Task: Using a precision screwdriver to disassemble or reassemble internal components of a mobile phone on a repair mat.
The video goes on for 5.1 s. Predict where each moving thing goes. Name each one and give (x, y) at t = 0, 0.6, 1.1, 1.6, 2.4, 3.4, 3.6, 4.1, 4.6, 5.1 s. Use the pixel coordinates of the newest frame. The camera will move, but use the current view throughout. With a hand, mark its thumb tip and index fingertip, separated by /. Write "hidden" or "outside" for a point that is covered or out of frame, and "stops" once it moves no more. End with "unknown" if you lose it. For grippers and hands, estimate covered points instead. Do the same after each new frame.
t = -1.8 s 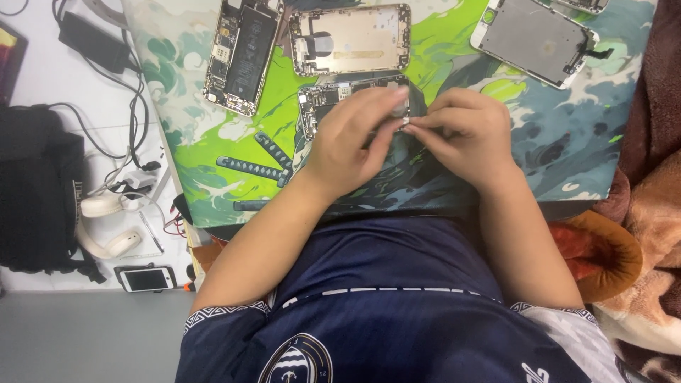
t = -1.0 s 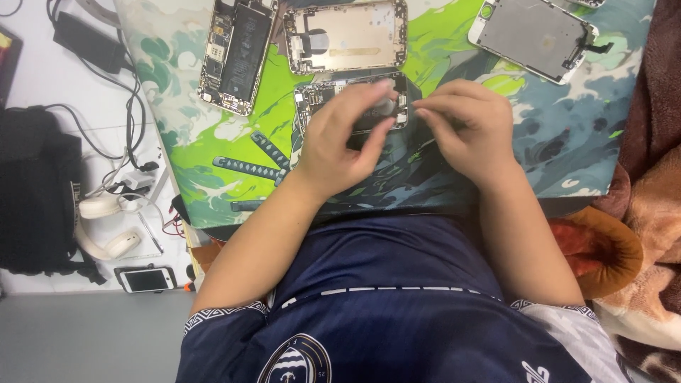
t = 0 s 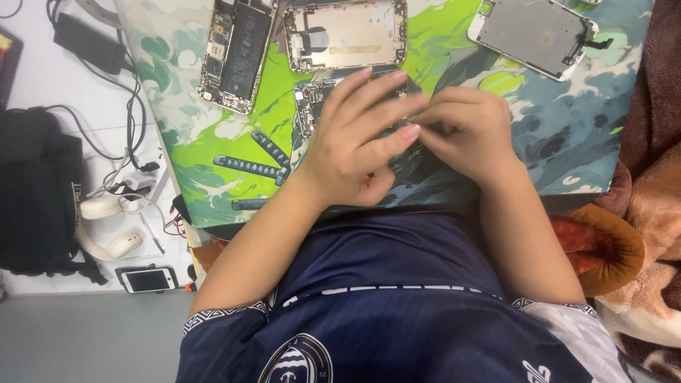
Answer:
silver precision screwdriver: (394, 111) (389, 109) (379, 94) (396, 99) hidden hidden hidden hidden (403, 106) (398, 101)
left hand: (382, 150)/(419, 130) (395, 120)/(387, 90) (386, 102)/(372, 67) (402, 106)/(403, 76) (405, 109)/(419, 88) (390, 125)/(424, 106) (393, 138)/(423, 112) (403, 116)/(419, 99) (402, 109)/(410, 86) (405, 121)/(435, 103)
right hand: (411, 117)/(415, 124) (403, 128)/(413, 125) (416, 106)/(413, 107) (409, 117)/(413, 118) (408, 116)/(412, 118) (410, 115)/(421, 127) (411, 115)/(422, 128) (413, 108)/(416, 111) (409, 112)/(415, 115) (412, 116)/(417, 121)

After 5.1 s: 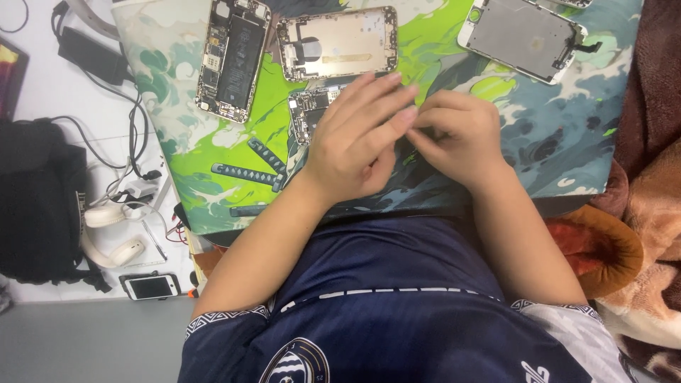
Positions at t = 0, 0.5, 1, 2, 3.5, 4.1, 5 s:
silver precision screwdriver: (388, 107) (382, 102) (377, 100) (379, 93) (392, 96) (388, 94) (395, 108)
left hand: (395, 126)/(423, 109) (388, 112)/(378, 76) (387, 114)/(360, 78) (386, 104)/(376, 74) (396, 100)/(394, 83) (387, 100)/(391, 80) (405, 118)/(398, 86)
right hand: (405, 121)/(410, 126) (404, 117)/(409, 122) (402, 115)/(409, 115) (402, 130)/(406, 129) (402, 123)/(411, 125) (399, 117)/(409, 119) (408, 108)/(409, 108)

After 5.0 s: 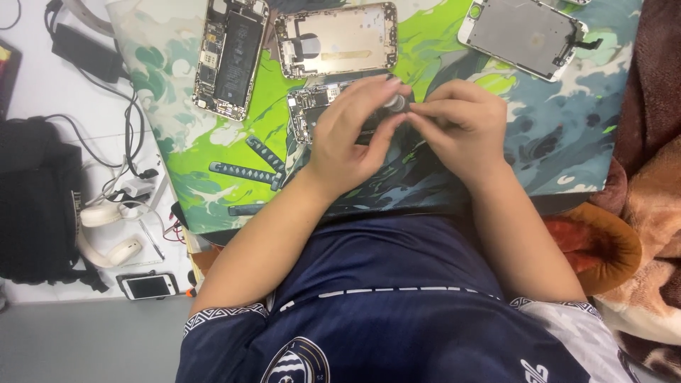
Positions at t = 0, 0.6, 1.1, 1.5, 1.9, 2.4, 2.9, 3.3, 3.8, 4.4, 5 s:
silver precision screwdriver: (396, 104) (386, 83) (391, 86) (388, 86) (385, 86) (381, 86) (383, 96) (393, 102) hidden hidden (376, 88)
left hand: (405, 114)/(399, 82) (393, 94)/(388, 65) (395, 96)/(392, 68) (384, 126)/(420, 95) (377, 118)/(420, 86) (388, 96)/(380, 67) (392, 107)/(380, 77) (399, 111)/(402, 82) (386, 128)/(415, 106) (394, 115)/(414, 100) (386, 103)/(372, 65)
right hand: (408, 105)/(409, 105) (408, 112)/(411, 116) (396, 125)/(411, 127) (398, 121)/(408, 125) (396, 122)/(408, 125) (401, 118)/(411, 118) (403, 111)/(412, 113) (405, 119)/(409, 123) (399, 121)/(415, 129) (398, 121)/(412, 129) (400, 122)/(410, 120)

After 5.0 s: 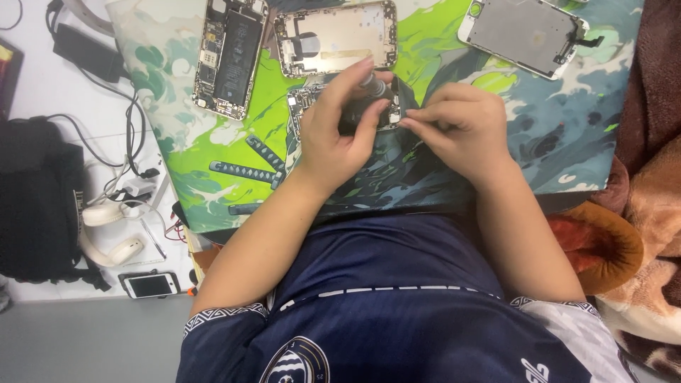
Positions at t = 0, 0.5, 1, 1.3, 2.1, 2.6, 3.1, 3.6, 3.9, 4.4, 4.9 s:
silver precision screwdriver: (376, 87) (390, 97) (384, 94) (381, 91) (369, 85) (269, 44) (257, 41) (256, 43) (253, 42) stops
left hand: (386, 102)/(371, 64) (394, 108)/(391, 81) (393, 112)/(414, 99) (389, 105)/(379, 72) (369, 99)/(341, 58) (269, 49)/(210, 27) (246, 43)/(205, 25) (246, 46)/(207, 29) (248, 47)/(210, 28) (245, 43)/(207, 26) (243, 43)/(208, 25)
right hand: (400, 121)/(410, 119) (399, 119)/(409, 120) (404, 111)/(416, 125) (400, 119)/(411, 120) (408, 107)/(412, 110) (465, 76)/(453, 94) (455, 73)/(462, 83) (416, 68)/(429, 85) (335, 36)/(351, 39) (332, 40)/(342, 39) (332, 40)/(342, 36)

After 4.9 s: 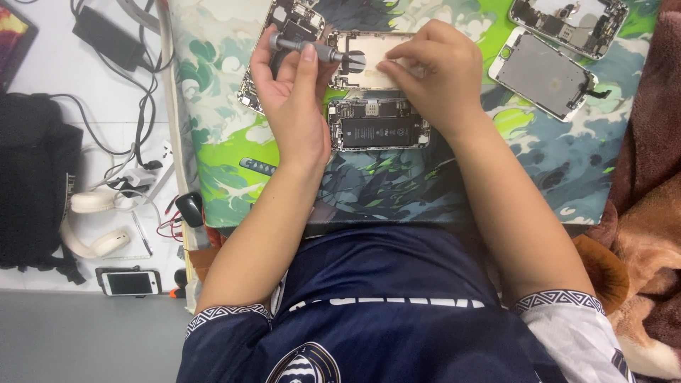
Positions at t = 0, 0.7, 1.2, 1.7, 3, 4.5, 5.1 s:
silver precision screwdriver: (313, 50) (385, 72) (399, 73) (405, 74) (423, 76) (412, 79) (407, 78)
left hand: (308, 52)/(274, 31) (387, 86)/(350, 46) (371, 74)/(361, 55) (378, 77)/(367, 55) (391, 93)/(383, 74) (383, 84)/(376, 67) (377, 79)/(369, 63)
right hand: (379, 61)/(391, 59) (420, 97)/(424, 97) (437, 85)/(446, 86) (440, 83)/(444, 83) (467, 62)/(459, 95) (454, 69)/(443, 105) (436, 89)/(441, 94)

